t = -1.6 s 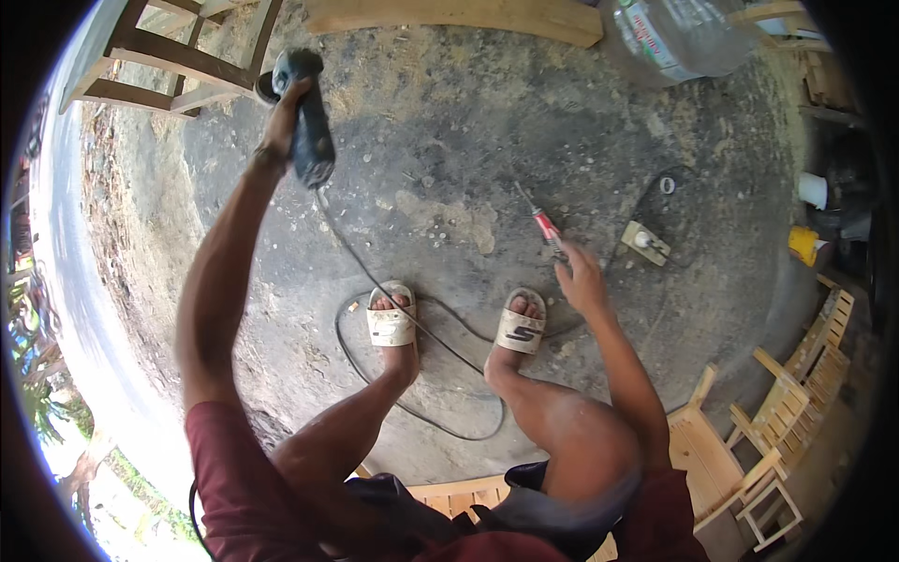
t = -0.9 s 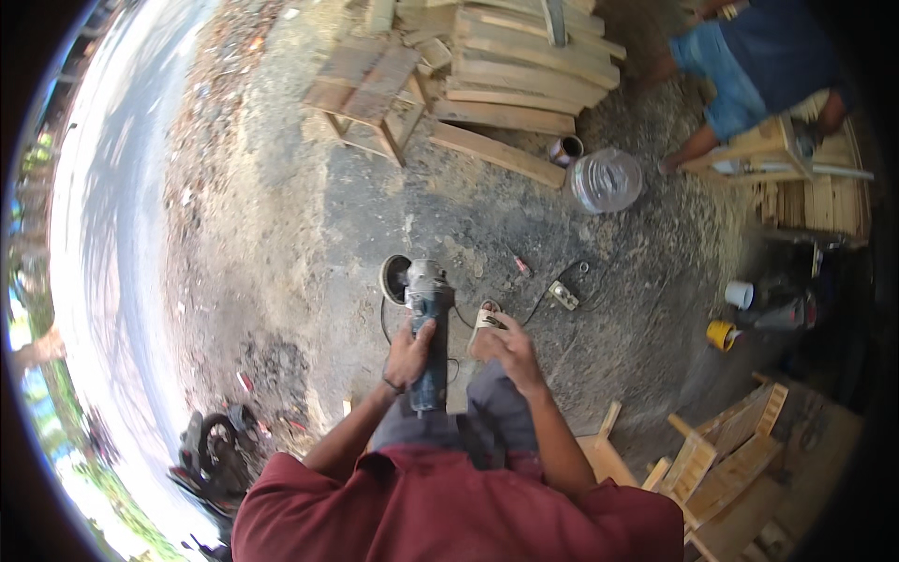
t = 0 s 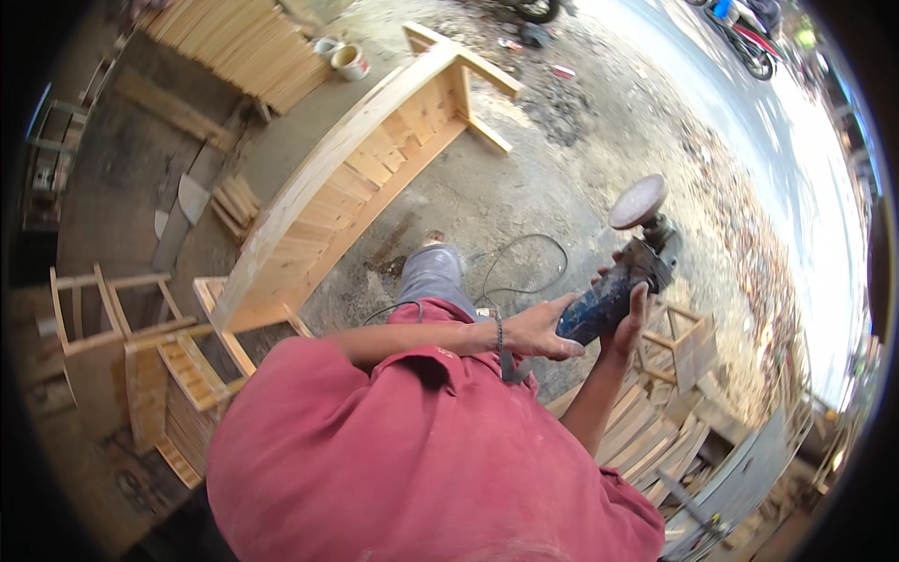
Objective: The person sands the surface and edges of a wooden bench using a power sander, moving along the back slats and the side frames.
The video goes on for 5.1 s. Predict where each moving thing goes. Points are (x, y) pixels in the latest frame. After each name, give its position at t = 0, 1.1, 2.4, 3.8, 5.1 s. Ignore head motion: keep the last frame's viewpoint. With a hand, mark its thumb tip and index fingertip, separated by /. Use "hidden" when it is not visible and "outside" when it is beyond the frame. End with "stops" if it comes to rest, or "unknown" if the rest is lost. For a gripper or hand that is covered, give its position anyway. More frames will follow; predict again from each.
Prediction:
corded angle grinder with sanding disc: (624, 281) (375, 171) (255, 272) (270, 232) (245, 278)
left hand: (579, 338)/(578, 297) (393, 216)/(391, 209) (246, 284)/(235, 276) (247, 286)/(234, 277) (242, 332)/(249, 333)
right hand: (641, 268)/(628, 240) (384, 139)/(365, 158) (253, 280)/(253, 252) (263, 238)/(271, 208) (242, 289)/(244, 259)

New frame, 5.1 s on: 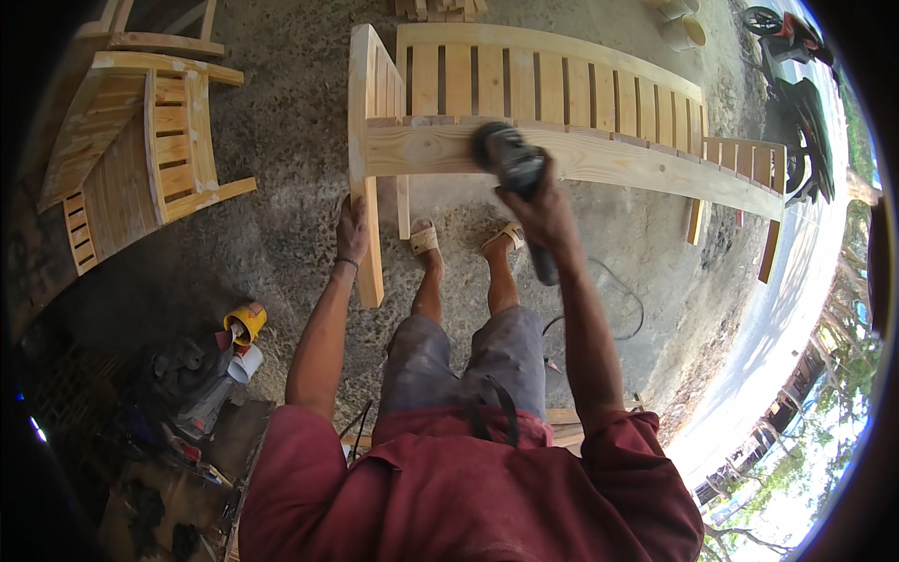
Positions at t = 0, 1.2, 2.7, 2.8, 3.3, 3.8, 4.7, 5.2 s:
corded angle grinder with sanding disc: (521, 180) (601, 212) (409, 117) (405, 105) (415, 28) (397, 88) (388, 289) (387, 296)
left hand: (362, 198)/(356, 192) (359, 198)/(356, 190) (381, 212)/(368, 197) (377, 209)/(363, 198) (377, 209)/(367, 203) (367, 204)/(360, 200) (363, 301)/(385, 279) (371, 301)/(387, 280)
right hand: (501, 191)/(543, 148) (588, 206)/(631, 189) (395, 136)/(396, 80) (389, 122)/(390, 66) (385, 38)/outside (380, 107)/(380, 55) (406, 306)/(373, 259) (404, 316)/(375, 269)

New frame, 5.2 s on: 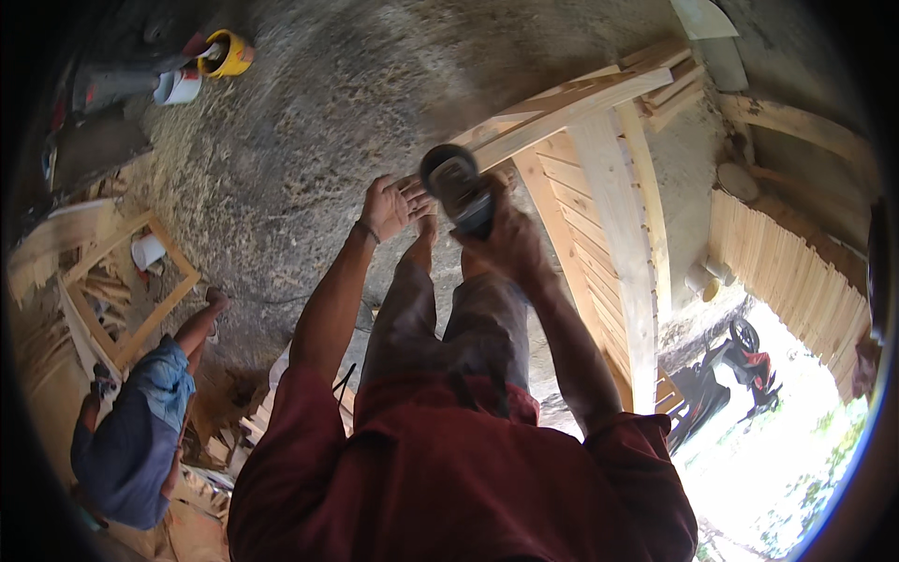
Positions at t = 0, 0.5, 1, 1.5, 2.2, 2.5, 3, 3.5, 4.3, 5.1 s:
corded angle grinder with sanding disc: (466, 202) (585, 151) (659, 132) (542, 186) (574, 177) (550, 178) (524, 189) (669, 102) (561, 199) (555, 184)
left hand: (387, 173)/(420, 176) (463, 200)/(461, 154) (490, 197)/(504, 157) (412, 245)/(424, 212) (452, 224)/(451, 184) (422, 253)/(418, 214) (397, 222)/(366, 191) (454, 192)/(465, 161) (406, 148)/(408, 149) (438, 186)/(427, 152)
right hand: (456, 233)/(488, 175) (567, 160)/(605, 122) (648, 119)/(676, 111) (523, 204)/(565, 162) (555, 184)/(597, 148) (531, 184)/(578, 129) (464, 184)/(490, 112) (641, 75)/(657, 50) (547, 227)/(585, 183) (538, 209)/(574, 169)

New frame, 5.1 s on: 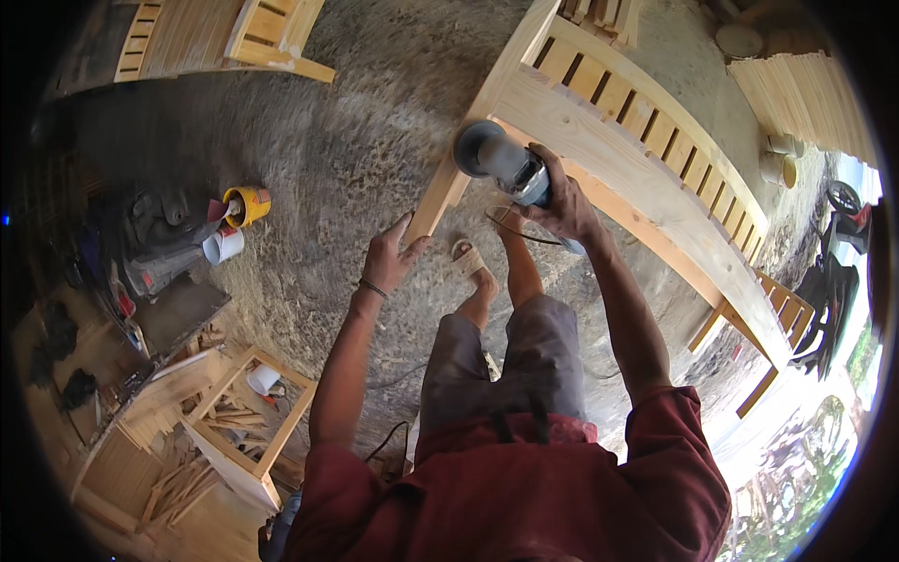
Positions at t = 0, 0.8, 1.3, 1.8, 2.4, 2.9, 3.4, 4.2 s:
corded angle grinder with sanding disc: (520, 176) (595, 197) (573, 127) (594, 130) (730, 260) (770, 336) (783, 367) (792, 345)
left hand: (427, 238)/(408, 213) (456, 189)/(437, 173) (458, 202)/(450, 192) (459, 189)/(438, 152) (580, 176)/(593, 128) (679, 247)/(692, 202) (693, 280)/(710, 232) (668, 226)/(668, 183)
right hand: (517, 210)/(531, 149) (580, 206)/(626, 168) (558, 75)/(601, 65) (572, 77)/(613, 75) (734, 225)/(746, 220) (779, 316)/(786, 308) (791, 351)/(796, 347) (806, 332)/(797, 324)

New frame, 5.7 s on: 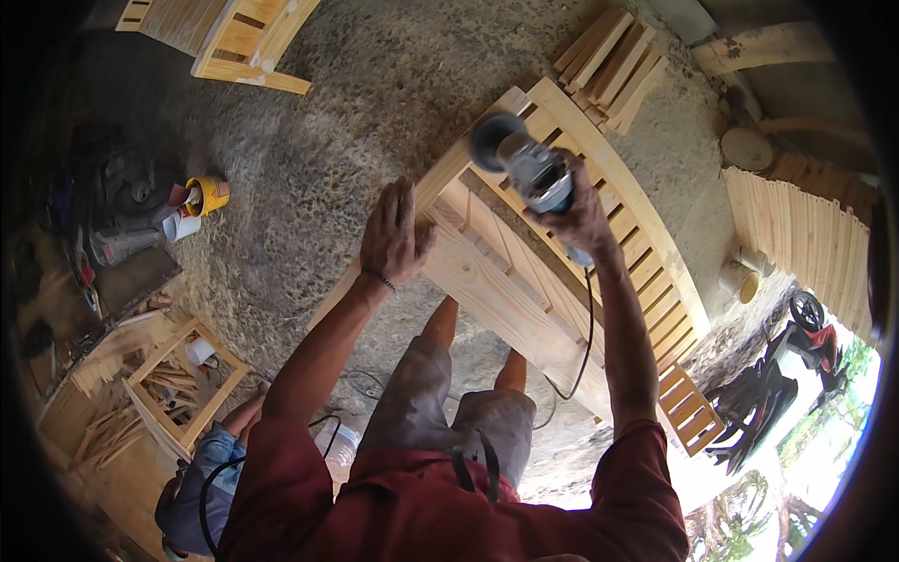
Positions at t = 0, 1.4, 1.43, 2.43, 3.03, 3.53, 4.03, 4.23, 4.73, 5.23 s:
corded angle grinder with sanding disc: (537, 176) (670, 292) (672, 315) outside (439, 538) (461, 419) (474, 377) (473, 377) (472, 381) (435, 392)
left hand: (434, 228)/(403, 182) (436, 228)/(424, 180) (432, 230)/(422, 183) (472, 291)/(466, 269) (506, 328)/(504, 324) (265, 226)/(270, 212) (205, 153)/(207, 149) (227, 133)/(230, 130) (230, 139)/(233, 133) (357, 284)/(381, 266)
right hand: (526, 216)/(552, 151) (680, 273)/(675, 247) (685, 301)/(679, 271) outside (461, 552)/(463, 533) (490, 435)/(483, 413) (499, 402)/(502, 370) (499, 401)/(501, 367) (501, 405)/(500, 367) (460, 411)/(458, 380)

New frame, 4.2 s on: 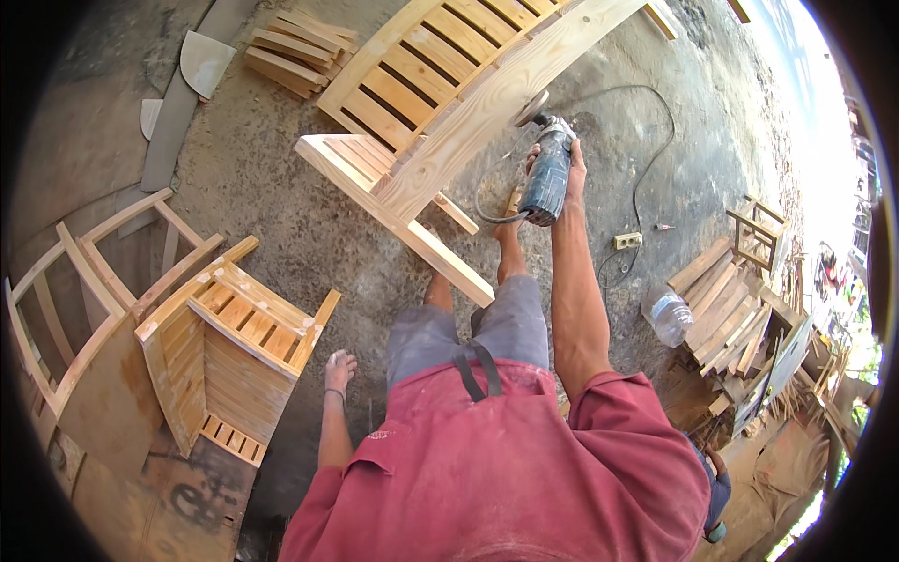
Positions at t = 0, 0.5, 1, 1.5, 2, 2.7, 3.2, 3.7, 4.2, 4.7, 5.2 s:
corded angle grinder with sanding disc: (549, 166) (552, 167) (547, 204) (555, 211) (539, 186) (534, 175) (529, 180) (531, 175) (518, 182) (521, 176) (592, 197)
left hand: (341, 352)/(342, 351) (346, 351)/(345, 349) (407, 258)/(404, 240) (559, 259)/(539, 242) (503, 168)/(479, 155) unknown
right hand: (577, 141)/(540, 138) (579, 140)/(539, 139) (568, 182)/(541, 180) (575, 187)/(558, 187) (570, 164)/(535, 163) (568, 154)/(531, 153) (562, 157)/(526, 157) (563, 153)/(531, 151) (551, 160)/(520, 157) (554, 155)/(523, 153) (611, 184)/(584, 182)

